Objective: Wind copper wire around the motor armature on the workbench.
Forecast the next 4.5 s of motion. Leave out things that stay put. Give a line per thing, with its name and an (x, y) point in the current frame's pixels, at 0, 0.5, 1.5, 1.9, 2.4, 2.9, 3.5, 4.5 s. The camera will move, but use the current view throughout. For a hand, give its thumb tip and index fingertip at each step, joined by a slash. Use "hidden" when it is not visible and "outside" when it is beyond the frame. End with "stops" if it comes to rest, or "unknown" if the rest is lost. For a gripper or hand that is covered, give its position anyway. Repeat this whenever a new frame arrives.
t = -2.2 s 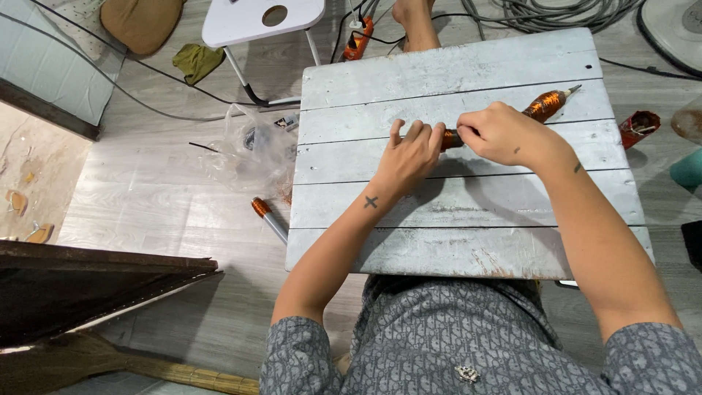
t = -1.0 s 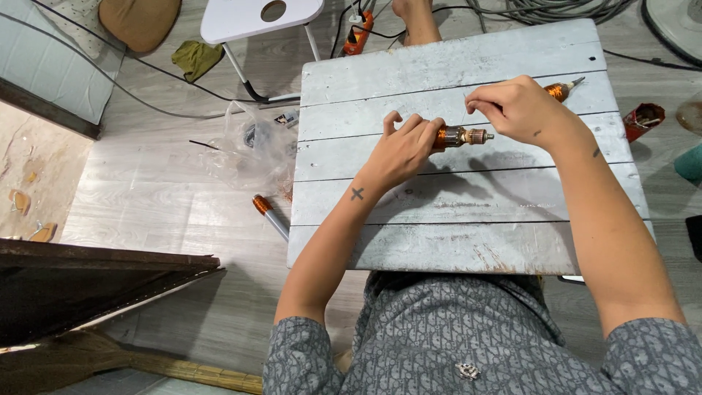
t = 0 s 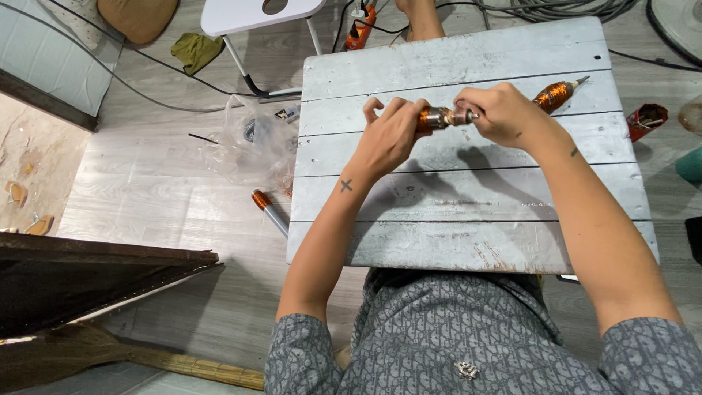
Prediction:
copper-wound motor armature: (434, 118) (433, 107) (429, 111) (433, 114) (452, 138) (431, 110) (416, 96) (426, 101)
thin copper wire strand: (455, 109) (435, 122) (434, 125) (451, 116) (457, 125) (438, 125) (435, 117) (437, 124)
left hand: (431, 130)/(424, 103) (426, 123)/(417, 100) (416, 121)/(416, 105) (429, 128)/(422, 102) (439, 141)/(443, 127) (423, 125)/(415, 105) (419, 114)/(406, 94) (425, 117)/(410, 98)
right hand: (465, 103)/(462, 112) (449, 124)/(450, 133) (442, 129)/(446, 135) (453, 110)/(463, 127) (462, 120)/(484, 134) (448, 127)/(461, 137) (444, 113)/(450, 132) (448, 119)/(456, 133)

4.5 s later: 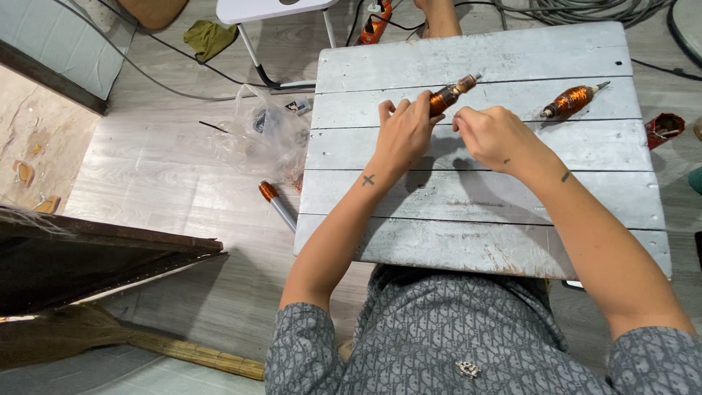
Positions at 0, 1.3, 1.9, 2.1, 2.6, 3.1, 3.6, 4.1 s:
copper-wound motor armature: (442, 99) (451, 127) (440, 98) (466, 134) (446, 124) (439, 96) (472, 143) (442, 102)
thin copper wire strand: (452, 123) (461, 133) (460, 114) (477, 116) (457, 131) (453, 120) (481, 119) (455, 121)
left hand: (440, 116)/(425, 96) (448, 141)/(439, 128) (441, 114)/(437, 103) (462, 149)/(462, 134) (442, 137)/(429, 130) (437, 114)/(427, 91) (462, 149)/(456, 140) (437, 118)/(427, 105)
right hand: (463, 118)/(470, 133) (469, 128)/(480, 136) (474, 111)/(474, 127) (487, 111)/(492, 119) (464, 130)/(479, 138) (464, 117)/(463, 132) (493, 113)/(485, 125) (466, 118)/(475, 132)

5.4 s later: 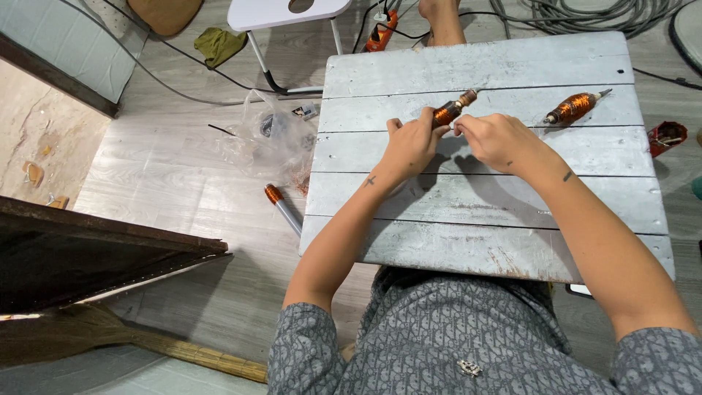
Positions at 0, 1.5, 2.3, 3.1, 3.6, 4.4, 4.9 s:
copper-wound motor armature: (446, 113) (433, 95) (449, 111) (456, 141) (430, 119) (428, 121) (443, 172)
thin copper wire strand: (454, 128) (470, 75) (458, 131) (475, 142) (442, 132) (441, 137) (452, 146)
left hand: (448, 129)/(435, 122) (437, 105)/(431, 117) (451, 122)/(447, 125) (455, 151)/(449, 152) (433, 133)/(420, 130) (429, 135)/(417, 132) (439, 180)/(433, 176)
right hand: (467, 124)/(469, 136) (499, 71)/(471, 77) (468, 139)/(463, 141) (476, 140)/(480, 161) (451, 139)/(458, 157) (454, 145)/(454, 158) (460, 135)/(466, 148)

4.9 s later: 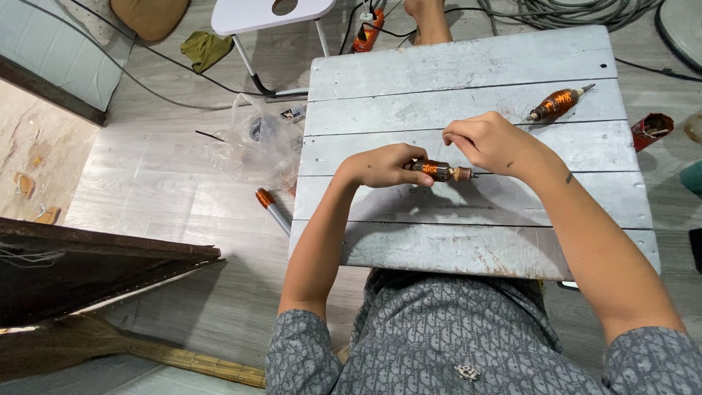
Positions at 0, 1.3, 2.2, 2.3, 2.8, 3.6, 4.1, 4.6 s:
copper-wound motor armature: (435, 170) (355, 72) (344, 76) (346, 78) (352, 81) (399, 91) (419, 107) (421, 113)
thin copper wire strand: (444, 144) (410, 110) (395, 82) (415, 106) (417, 117) (429, 124) (421, 149) (430, 153)
left hand: (431, 179)/(426, 175) (353, 75)/(368, 90) (336, 74)/(359, 87) (335, 74)/(361, 86) (340, 73)/(367, 89) (397, 91)/(405, 113) (423, 111)/(423, 123) (423, 118)/(426, 126)
right hand: (451, 132)/(458, 145) (447, 129)/(437, 125) (463, 114)/(475, 137) (458, 125)/(465, 145) (460, 125)/(469, 142) (437, 138)/(431, 121) (427, 144)/(419, 142) (443, 144)/(426, 144)

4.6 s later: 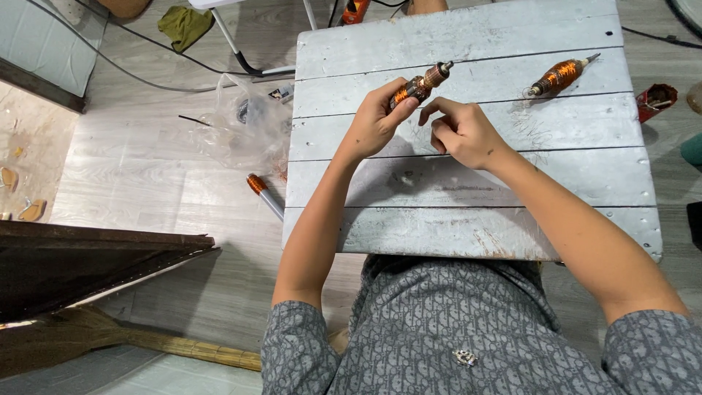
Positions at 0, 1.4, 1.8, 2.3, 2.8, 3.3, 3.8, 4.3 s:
copper-wound motor armature: (412, 91) (406, 79) (367, 64) (226, 43) (255, 42) (245, 43) (364, 57) (429, 80)
thin copper wire strand: (423, 134) (431, 121) (417, 92) (383, 81) (382, 89) (389, 83) (420, 91) (441, 93)
left hand: (416, 96)/(418, 105) (412, 84)/(408, 95) (367, 70)/(382, 73) (219, 42)/(247, 53) (257, 41)/(275, 57) (243, 43)/(262, 66) (375, 62)/(373, 70) (432, 85)/(429, 99)
right hand: (437, 124)/(419, 124) (444, 102)/(433, 119) (455, 90)/(452, 100) (455, 91)/(451, 109) (439, 102)/(469, 126) (454, 95)/(492, 121) (447, 97)/(439, 67) (439, 92)/(451, 84)

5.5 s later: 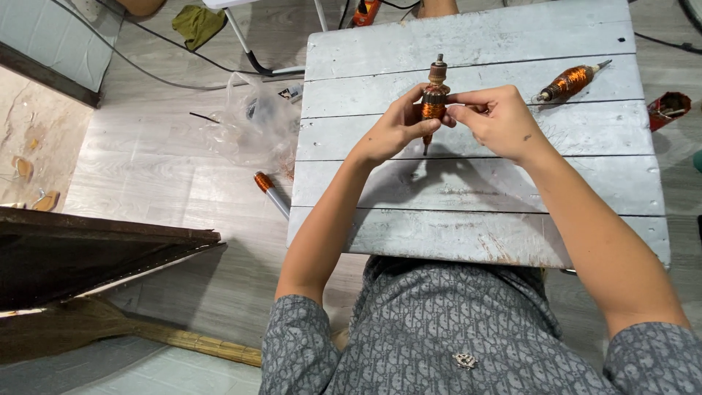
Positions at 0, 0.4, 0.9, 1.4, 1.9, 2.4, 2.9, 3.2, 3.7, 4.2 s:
copper-wound motor armature: (433, 103) (426, 109) (435, 99) (424, 103) (397, 97) (365, 86) (377, 90) (402, 109) (406, 111) (377, 95)
thin copper wire strand: (449, 105) (442, 107) (448, 107) (446, 106) (436, 110) (434, 129) (448, 105) (454, 108) stops
left hand: (442, 124)/(451, 91) (434, 118)/(440, 98) (439, 109)/(444, 88) (449, 116)/(445, 91) (429, 100)/(421, 107) (398, 79)/(397, 90) (410, 86)/(408, 95) (430, 103)/(419, 119) (430, 102)/(422, 117) (404, 87)/(389, 104)
right hand: (453, 111)/(445, 101) (444, 116)/(441, 101) (443, 107)/(441, 92) (437, 106)/(431, 95) (454, 100)/(439, 98) (442, 128)/(433, 100) (447, 113)/(442, 89) (463, 97)/(456, 86) (481, 97)/(465, 93) (461, 103)/(461, 101)

